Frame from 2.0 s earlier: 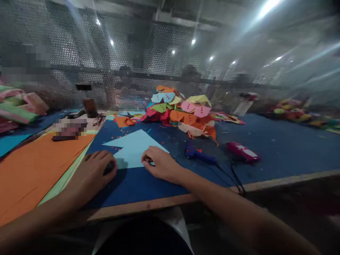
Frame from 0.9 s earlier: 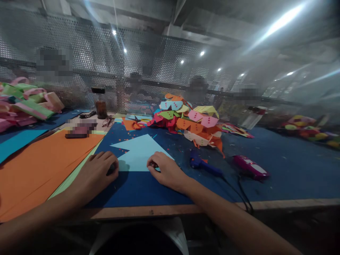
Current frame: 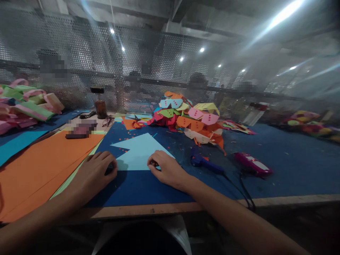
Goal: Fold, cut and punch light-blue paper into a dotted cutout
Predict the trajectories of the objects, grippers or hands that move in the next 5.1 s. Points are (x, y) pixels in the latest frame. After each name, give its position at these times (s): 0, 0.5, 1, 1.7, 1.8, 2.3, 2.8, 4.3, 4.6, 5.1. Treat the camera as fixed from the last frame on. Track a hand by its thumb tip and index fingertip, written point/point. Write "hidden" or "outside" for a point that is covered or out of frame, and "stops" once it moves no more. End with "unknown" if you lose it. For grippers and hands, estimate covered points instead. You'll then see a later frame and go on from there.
left hand: (115, 166)/(115, 169) (115, 166)/(114, 169) (115, 165)/(113, 169) (115, 165)/(112, 169) (117, 165)/(112, 169) (114, 166)/(111, 169) (112, 166)/(109, 170) (97, 167)/(107, 165) (95, 169)/(107, 165) (115, 171)/(118, 170)

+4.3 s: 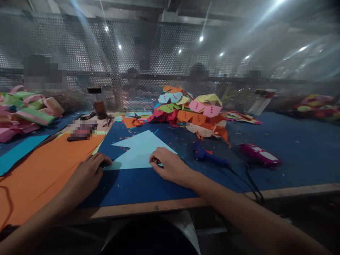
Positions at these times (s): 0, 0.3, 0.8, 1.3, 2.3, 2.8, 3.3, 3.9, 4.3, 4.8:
left hand: (99, 167)/(109, 165) (98, 170)/(109, 165) (116, 170)/(120, 169) (116, 171)/(120, 170) (121, 171)/(125, 169) (131, 167)/(134, 170) (137, 165)/(138, 168) (137, 168)/(136, 172) (137, 166)/(135, 170) (137, 166)/(134, 168)
right hand: (154, 163)/(151, 164) (154, 163)/(152, 164) (154, 163)/(152, 164) (172, 163)/(160, 162) (166, 167)/(164, 164) (158, 168)/(161, 166) (155, 171)/(156, 164) (156, 172)/(158, 171) (155, 168)/(159, 168) (156, 167)/(161, 167)

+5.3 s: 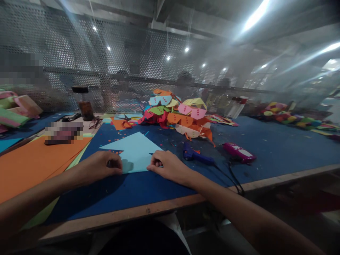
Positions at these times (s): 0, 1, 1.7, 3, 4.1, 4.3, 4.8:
left hand: (123, 169)/(120, 173) (115, 172)/(111, 174) (104, 173)/(103, 175) (130, 168)/(136, 172) (128, 171)/(138, 175) (127, 171)/(138, 175) (127, 171)/(143, 172)
right hand: (148, 168)/(153, 168) (148, 168)/(153, 168) (148, 168)/(153, 168) (148, 168)/(153, 168) (153, 167)/(158, 168) (155, 167)/(161, 168) (158, 166)/(163, 169)

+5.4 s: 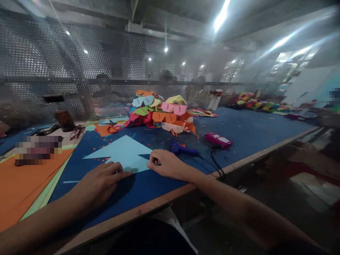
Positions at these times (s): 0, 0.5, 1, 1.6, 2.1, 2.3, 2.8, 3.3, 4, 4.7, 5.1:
left hand: (114, 177)/(132, 175) (119, 177)/(136, 174) (121, 178)/(136, 175) (119, 178)/(138, 172) stops
right hand: (149, 165)/(153, 166) (150, 165)/(154, 165) (153, 164)/(156, 165) (156, 163)/(157, 165) (161, 163)/(156, 163) (162, 161)/(156, 162) (140, 167)/(140, 168) (149, 167)/(148, 167) (160, 164)/(160, 165) (160, 164)/(159, 164) (164, 164)/(160, 163)

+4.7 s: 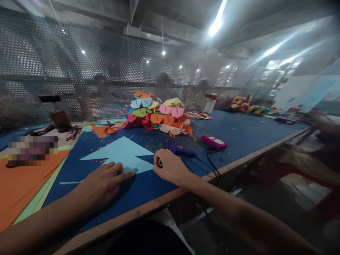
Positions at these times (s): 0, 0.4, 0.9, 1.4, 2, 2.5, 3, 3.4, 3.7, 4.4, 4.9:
left hand: (115, 180)/(136, 174) (115, 180)/(136, 174) (115, 180)/(136, 175) (116, 179)/(136, 175) (116, 174)/(116, 179) (115, 175)/(113, 177) (110, 176)/(107, 180) (102, 178)/(100, 182) (100, 179)/(96, 183) (96, 181)/(92, 185) (95, 179)/(88, 186)
right hand: (158, 165)/(157, 164) (162, 165)/(158, 163) (159, 164)/(157, 163) (148, 161)/(146, 162) (131, 172)/(129, 173) stops

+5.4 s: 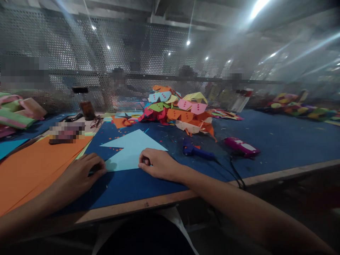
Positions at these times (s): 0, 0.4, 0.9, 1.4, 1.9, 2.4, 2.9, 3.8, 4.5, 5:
left hand: (107, 167)/(103, 171) (108, 166)/(103, 172) (108, 167)/(101, 171) (105, 167)/(100, 170) (100, 167)/(100, 168) (91, 169)/(99, 168) (97, 164)/(103, 164) (107, 166)/(107, 166) (120, 165)/(114, 167) (113, 165)/(113, 167)

